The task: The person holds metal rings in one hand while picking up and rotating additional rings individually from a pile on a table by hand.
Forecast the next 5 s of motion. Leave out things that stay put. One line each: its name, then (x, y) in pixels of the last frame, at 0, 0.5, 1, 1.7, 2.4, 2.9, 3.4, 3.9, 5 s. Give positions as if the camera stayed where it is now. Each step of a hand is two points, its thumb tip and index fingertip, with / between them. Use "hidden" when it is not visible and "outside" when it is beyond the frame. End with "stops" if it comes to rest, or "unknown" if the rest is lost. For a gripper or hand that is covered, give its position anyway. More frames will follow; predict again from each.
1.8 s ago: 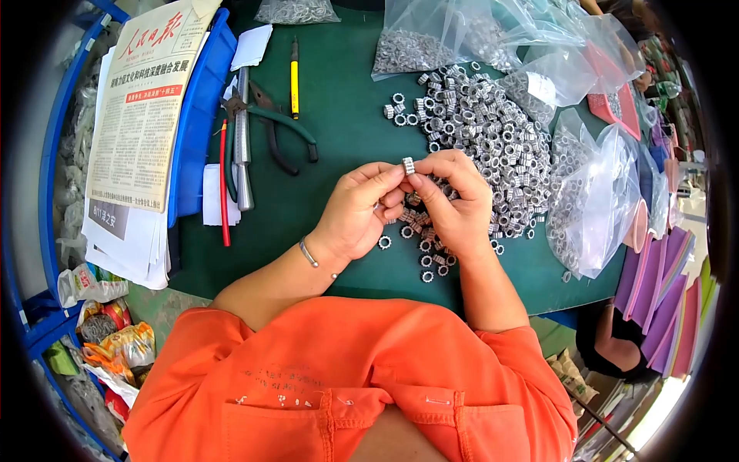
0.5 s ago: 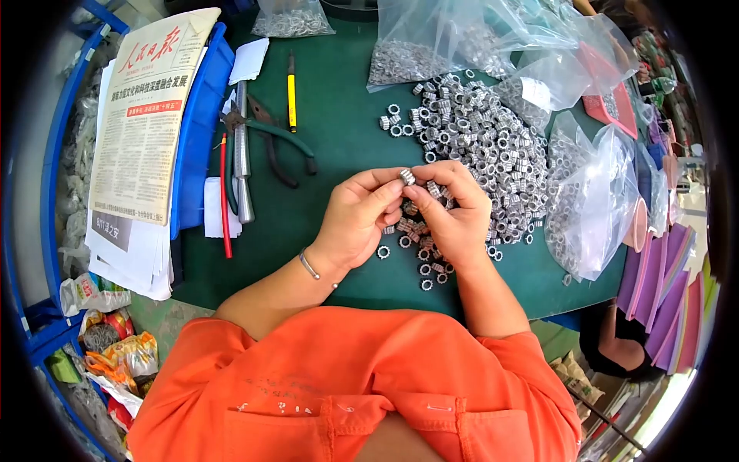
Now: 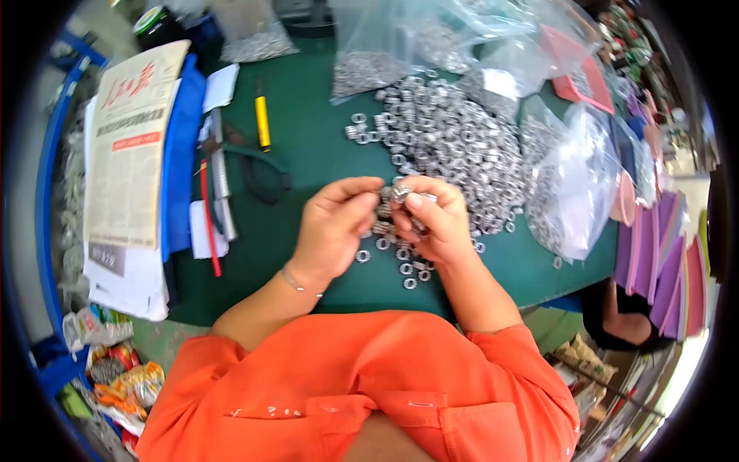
handful of metal rings: hidden hidden hidden (393, 232) (404, 233) (406, 215) (406, 210) (399, 225) (403, 221)
small bunch of metal rings: (416, 217) (632, 187) hidden hidden hidden hidden hidden hidden hidden
ribbed metal ring: hidden hidden hidden hidden hidden (472, 253) (472, 263) (486, 270) (480, 272)
left hand: (365, 200)/(374, 180) (369, 203)/(380, 191) (373, 199)/(381, 196) (406, 256)/(396, 180) (403, 248)/(418, 229) (404, 228)/(413, 214) (407, 229)/(419, 218) (403, 222)/(412, 217) (405, 223)/(412, 212)
right hand: (412, 200)/(399, 196) (645, 175)/(638, 176) (416, 213)/(419, 194) (607, 188)/(617, 180) (467, 233)/(477, 234) (474, 255)/(476, 242) (475, 265)/(473, 249) (477, 267)/(481, 254) (481, 276)/(508, 247)

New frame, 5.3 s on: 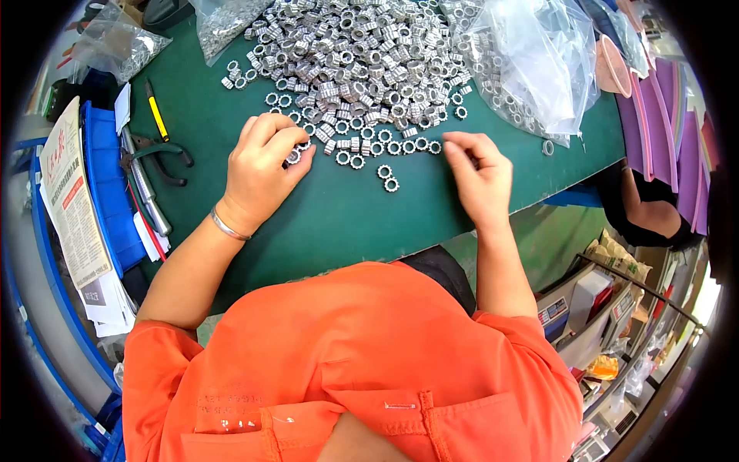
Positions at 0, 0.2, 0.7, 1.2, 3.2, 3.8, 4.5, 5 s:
handful of metal rings: (296, 151) (297, 155) (288, 151) (245, 123) hidden (232, 168) stops
ribbed metal ring: (435, 147) (435, 153) (440, 169) (468, 175) (410, 166) (416, 161) hidden hidden
ribbed metal ring: (410, 132) (410, 132) (410, 132) (410, 132) (410, 132) (410, 132) (417, 137) (423, 150)
left hand: (304, 149)/(301, 138) (303, 152)/(302, 139) (300, 146)/(297, 134) (231, 91)/(252, 78) unknown
right hand: (453, 147)/(452, 135) (437, 156)/(439, 144) (444, 165)/(435, 157) (467, 157)/(463, 154) (421, 161)/(410, 151) (422, 160)/(416, 155) (420, 140)/(420, 131) (428, 146)/(414, 131)

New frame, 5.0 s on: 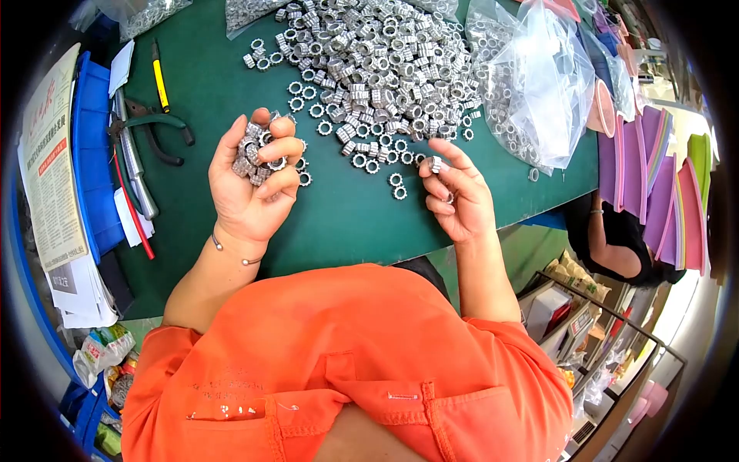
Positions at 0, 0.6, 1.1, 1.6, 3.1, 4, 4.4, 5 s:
ribbed metal ring: (406, 157) (406, 157) (406, 157) (406, 157) hidden (406, 154) (431, 184) (443, 198)
ribbed metal ring: hidden hidden hidden hidden hidden (393, 157) (408, 168) (445, 182)
right hand: (444, 163)/(434, 147) (447, 165)/(436, 160) (419, 166)/(426, 151) (435, 167)/(424, 157) outside (407, 162)/(416, 154) (407, 175)/(422, 158) (436, 175)/(435, 161)

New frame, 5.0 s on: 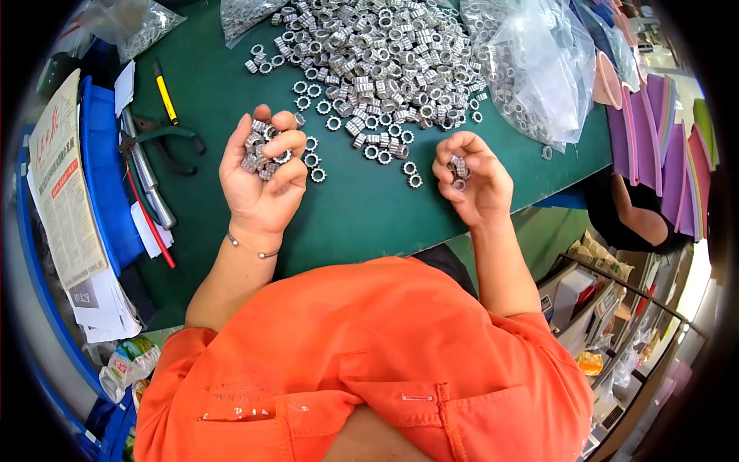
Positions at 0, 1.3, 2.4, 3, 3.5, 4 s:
ribbed metal ring: (457, 165) (421, 163) hidden hidden hidden hidden
ribbed metal ring: (385, 157) (385, 157) (388, 164) (423, 146) (426, 151) (421, 154)
right hand: (448, 159)/(445, 145) (429, 160)/(419, 153) (401, 169)/(404, 152) (439, 143)/(426, 136) (436, 150)/(425, 142) (424, 161)/(427, 148)

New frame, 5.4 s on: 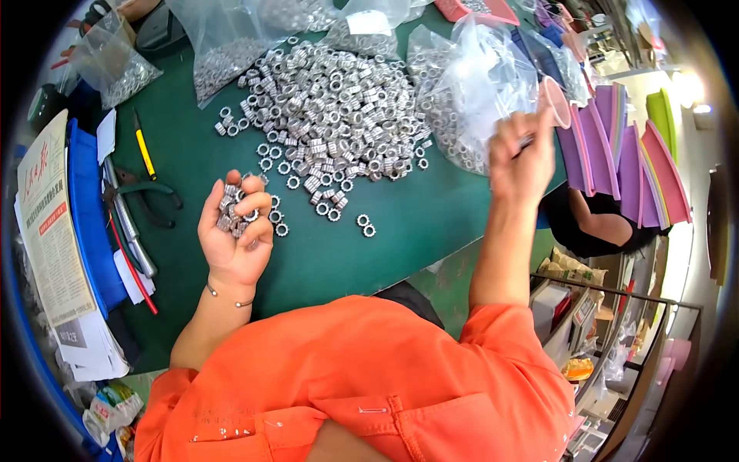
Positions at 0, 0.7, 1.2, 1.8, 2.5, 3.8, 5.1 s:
ribbed metal ring: (363, 221) (362, 219) (372, 211) (378, 211) (383, 207) hidden hidden
ribbed metal ring: (368, 231) (368, 231) (368, 231) (368, 231) (368, 231) hidden (366, 212)
right hand: (547, 112)/(528, 134) (360, 226)/(365, 211) (365, 224)/(365, 204) (381, 220)/(381, 192) (390, 207)/(382, 196) (374, 195)/(373, 208) (371, 210)/(359, 204)

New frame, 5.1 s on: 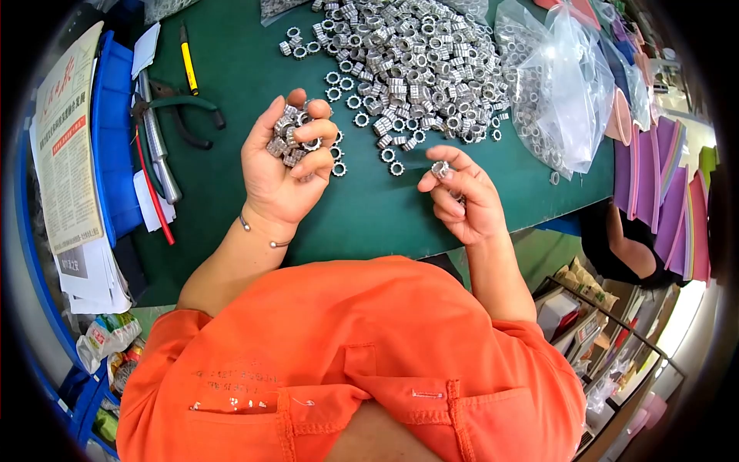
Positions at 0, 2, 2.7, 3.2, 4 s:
ribbed metal ring: (409, 144) (418, 168) hidden hidden hidden
ribbed metal ring: (398, 141) (398, 141) (399, 142) (406, 144) (418, 148)
right hand: (447, 169)/(436, 160) (417, 175)/(422, 168) (405, 149)/(408, 137) (393, 146)/(387, 136) (436, 139)/(416, 140)

